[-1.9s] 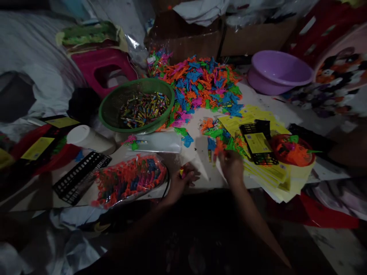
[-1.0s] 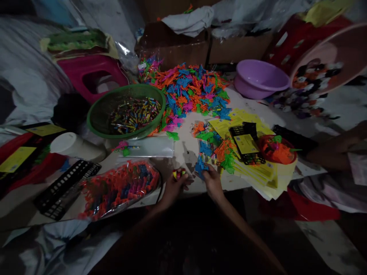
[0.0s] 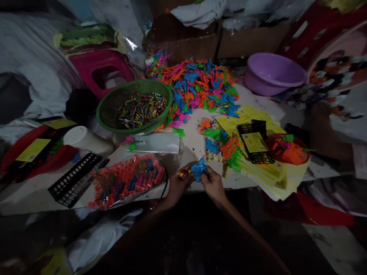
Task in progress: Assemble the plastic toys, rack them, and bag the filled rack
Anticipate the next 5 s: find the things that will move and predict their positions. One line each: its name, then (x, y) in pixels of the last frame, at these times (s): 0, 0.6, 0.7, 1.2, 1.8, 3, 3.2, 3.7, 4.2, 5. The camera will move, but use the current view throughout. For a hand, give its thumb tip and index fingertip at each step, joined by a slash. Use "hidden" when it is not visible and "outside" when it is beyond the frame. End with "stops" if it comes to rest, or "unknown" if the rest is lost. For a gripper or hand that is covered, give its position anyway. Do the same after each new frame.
bunch of small colorful tubes: (183, 174) (189, 180) (182, 174) (182, 174) (187, 170) (187, 175) (187, 176) (185, 176) (185, 174) (182, 170)
green plastic toy: (178, 132) (178, 132) (178, 132) (180, 131) (205, 161) (282, 178) (280, 176) (276, 172) stops
pink plastic toy: hidden hidden hidden hidden hidden hidden hidden hidden (194, 151) (207, 158)
blue and pink plastic toy: hidden hidden hidden hidden hidden hidden hidden hidden (198, 153) (192, 157)
right hand: (202, 174)/(198, 173) (203, 164)/(203, 166) (218, 149)/(222, 146) (184, 137)/(184, 134) (203, 166)/(201, 169) (276, 169)/(277, 164) (253, 150)/(251, 145) (179, 123)/(183, 115) (192, 158)/(195, 152) (215, 168)/(217, 162)

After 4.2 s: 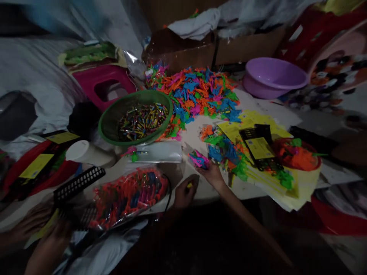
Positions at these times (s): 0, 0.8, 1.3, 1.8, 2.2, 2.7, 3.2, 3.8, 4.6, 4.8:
bunch of small colorful tubes: (189, 186) (187, 182) (198, 189) (197, 187) (201, 193) (188, 181) (190, 181) (195, 185) (189, 190) (185, 184)
green plastic toy: hidden (208, 179) (207, 193) (213, 185) (215, 188) hidden hidden hidden hidden hidden
pink plastic toy: (198, 160) (212, 169) (212, 169) (212, 169) (212, 169) (212, 169) (211, 173) (314, 189) (290, 179) (290, 179)
blue and pink plastic toy: (202, 163) (196, 168) (196, 168) (196, 168) (196, 168) (196, 168) (196, 168) (196, 168) (189, 173) (205, 203)
left hand: (194, 185)/(195, 178) (192, 180)/(190, 176) (204, 185)/(204, 183) (205, 188)/(204, 189) (211, 194)/(208, 200) (195, 183)/(195, 181) (194, 180)/(194, 178) (200, 187)/(197, 182) (193, 191)/(192, 183) (188, 185)/(186, 179)
right hand: (196, 167)/(198, 161) (221, 179)/(222, 171) (210, 198)/(209, 185) (214, 180)/(216, 175) (213, 183)/(215, 179) (216, 162)/(222, 155) (209, 176)/(209, 168) (311, 190)/(309, 188) (193, 184)/(187, 169) (208, 202)/(200, 200)

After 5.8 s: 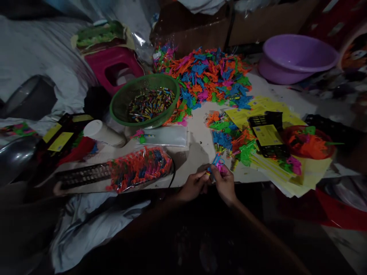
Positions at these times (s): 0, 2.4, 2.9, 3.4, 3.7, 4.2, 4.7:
handful of small colorful tubes: hidden hidden hidden (164, 115) (210, 155) (224, 168) (212, 182)
right hand: (212, 166)/(211, 171) (208, 148)/(207, 141) (208, 147)/(208, 141) (209, 148)/(209, 141) (212, 149)/(208, 142) (226, 179)/(226, 169) (221, 184)/(216, 176)

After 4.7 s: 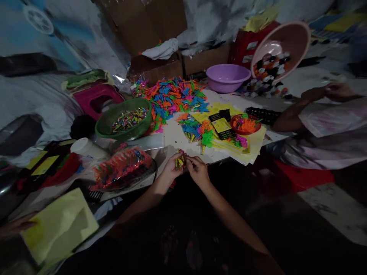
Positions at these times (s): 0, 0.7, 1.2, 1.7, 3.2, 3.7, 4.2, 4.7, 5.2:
handful of small colorful tubes: (181, 162) (180, 158) (175, 161) (176, 159) hidden (162, 165) (158, 171) (172, 161) (176, 158)
green plastic toy: hidden hidden hidden hidden hidden (178, 147) (168, 150) (187, 146) (192, 149)
right hand: (187, 162)/(184, 158) (187, 150)/(184, 153) (172, 170)/(166, 152) (175, 168)/(170, 155) (174, 155)/(172, 150) (177, 145)/(177, 146) (169, 147)/(167, 145) (190, 144)/(192, 145) (191, 148)/(190, 151)

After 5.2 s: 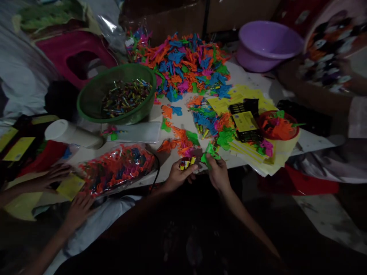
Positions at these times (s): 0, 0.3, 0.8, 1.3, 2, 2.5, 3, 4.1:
handful of small colorful tubes: (186, 163) (188, 166) (187, 168) (185, 179) (197, 177) (191, 170) (172, 167) (176, 156)
green plastic toy: (209, 155) (207, 155) (206, 138) hidden hidden hidden hidden hidden
orange plastic toy: (167, 145) (167, 145) (167, 145) (212, 145) (270, 144) (277, 151) (268, 146) (268, 146)
orange plastic toy: (184, 144) (184, 144) (184, 144) (184, 144) (184, 144) (184, 144) (178, 144) (189, 151)
left hand: (198, 166)/(194, 165) (199, 169)/(196, 169) (197, 170)/(195, 166) (197, 182)/(195, 177) (206, 178)/(202, 175) (200, 173)/(196, 167) (182, 165)/(179, 165) (187, 153)/(184, 152)
right hand: (207, 155)/(204, 156) (206, 154)/(202, 155) (205, 141)/(206, 140) unknown

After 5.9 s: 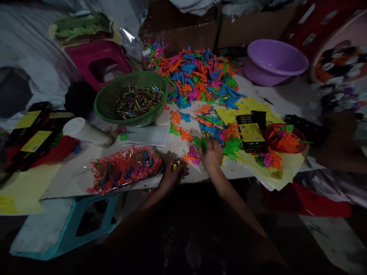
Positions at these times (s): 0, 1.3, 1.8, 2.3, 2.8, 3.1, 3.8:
handful of small colorful tubes: (176, 164) (185, 167) (203, 179) (199, 195) (205, 181) (203, 179) (197, 179)
orange plastic toy: (189, 159) (274, 154) (212, 192) (212, 210) (240, 186) (289, 143) (275, 160)
left hand: (184, 164)/(182, 162) (189, 167)/(188, 160) (217, 186)/(206, 194) (209, 209)/(204, 203) (219, 188)/(213, 180) (215, 186)/(209, 184) (210, 182)/(203, 187)
right hand: (198, 147)/(203, 139) (279, 155)/(277, 154) (217, 197)/(212, 187) (223, 213)/(219, 213) (242, 185)/(236, 185) (305, 142)/(299, 144) (273, 162)/(277, 160)

